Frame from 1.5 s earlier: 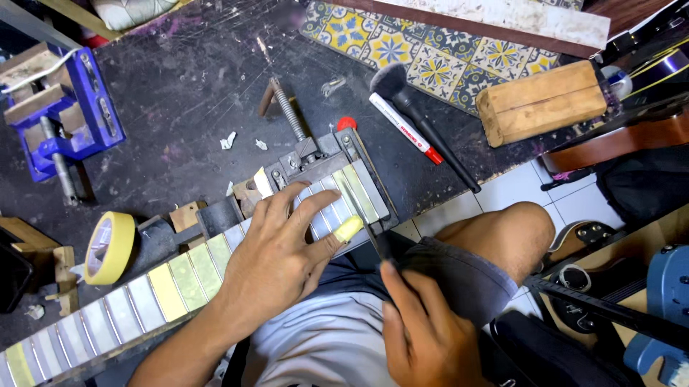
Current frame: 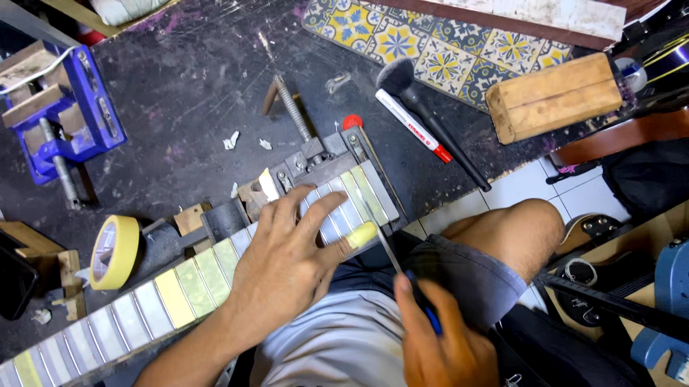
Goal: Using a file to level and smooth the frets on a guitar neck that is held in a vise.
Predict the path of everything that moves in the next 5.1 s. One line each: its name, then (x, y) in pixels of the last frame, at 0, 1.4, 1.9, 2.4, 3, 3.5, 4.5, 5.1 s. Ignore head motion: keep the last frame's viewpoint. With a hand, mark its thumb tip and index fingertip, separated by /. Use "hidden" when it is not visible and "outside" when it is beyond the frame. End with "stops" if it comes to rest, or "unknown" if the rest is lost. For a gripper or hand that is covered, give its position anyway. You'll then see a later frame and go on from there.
fret file with black and blue handle: (401, 273) (391, 252) (387, 263) (396, 274) (398, 277) (400, 280) (377, 227) (416, 250)
left hand: (342, 249)/(357, 229) (344, 246)/(348, 235) (346, 248)/(344, 237) (345, 245)/(356, 224) (345, 242)/(357, 221) (345, 241)/(357, 219) (349, 242)/(348, 222) (347, 246)/(348, 230)
right hand: (417, 311)/(398, 278) (403, 299)/(399, 258) (397, 303)/(394, 261) (416, 318)/(407, 282) (414, 321)/(409, 283) (415, 318)/(409, 284) (393, 284)/(388, 244) (430, 295)/(427, 252)

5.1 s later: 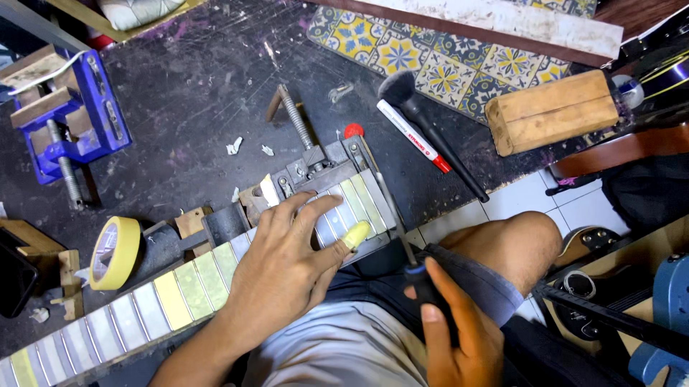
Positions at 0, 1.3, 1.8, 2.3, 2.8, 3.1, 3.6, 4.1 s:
fret file with black and blue handle: (412, 262) (376, 233) (395, 266) (381, 239) (382, 239) (386, 252) (391, 258) (390, 260)
left hand: (345, 257)/(346, 241) (345, 254)/(358, 230) (345, 254)/(361, 236) (346, 252)/(355, 232) (352, 253)/(353, 227) (352, 253)/(349, 225) (350, 252)/(347, 234) (341, 257)/(355, 248)
right hand: (425, 308)/(423, 265) (397, 289)/(385, 248) (417, 314)/(412, 272) (399, 292)/(392, 253) (400, 293)/(396, 250) (408, 295)/(403, 256) (420, 302)/(412, 263) (404, 307)/(405, 273)

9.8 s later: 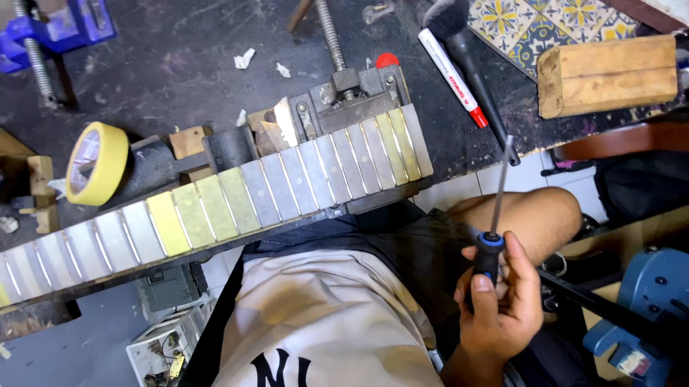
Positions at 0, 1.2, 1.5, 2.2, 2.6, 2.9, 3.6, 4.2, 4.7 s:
fret file with black and blue handle: (492, 233) (501, 239) (505, 242) (489, 235) (436, 242) (431, 240) (423, 251) (420, 224) (423, 233)
right hand: (480, 272)/(507, 236) (491, 283)/(522, 246) (491, 281)/(522, 246) (478, 274)/(506, 240) (440, 287)/(466, 246) (437, 287)/(451, 243) (433, 290)/(436, 253) (433, 266)/(432, 235) (435, 278)/(440, 240)

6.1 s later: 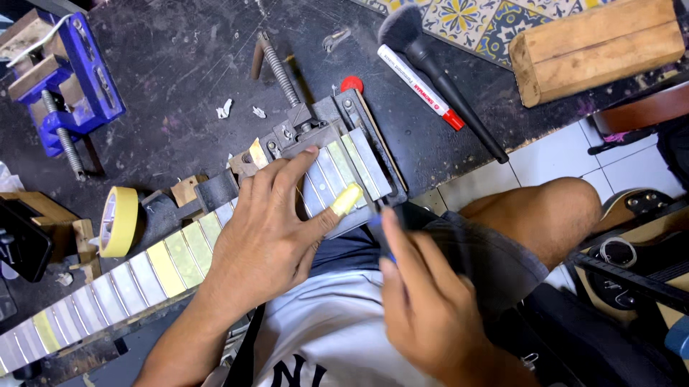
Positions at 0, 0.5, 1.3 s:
fret file with black and blue handle: (376, 213) (375, 218) (390, 244)
left hand: (311, 223)/(350, 193) (312, 228)/(353, 204) (317, 220)/(365, 201)
right hand: (391, 271)/(389, 225) (393, 276)/(390, 229) (417, 285)/(410, 243)

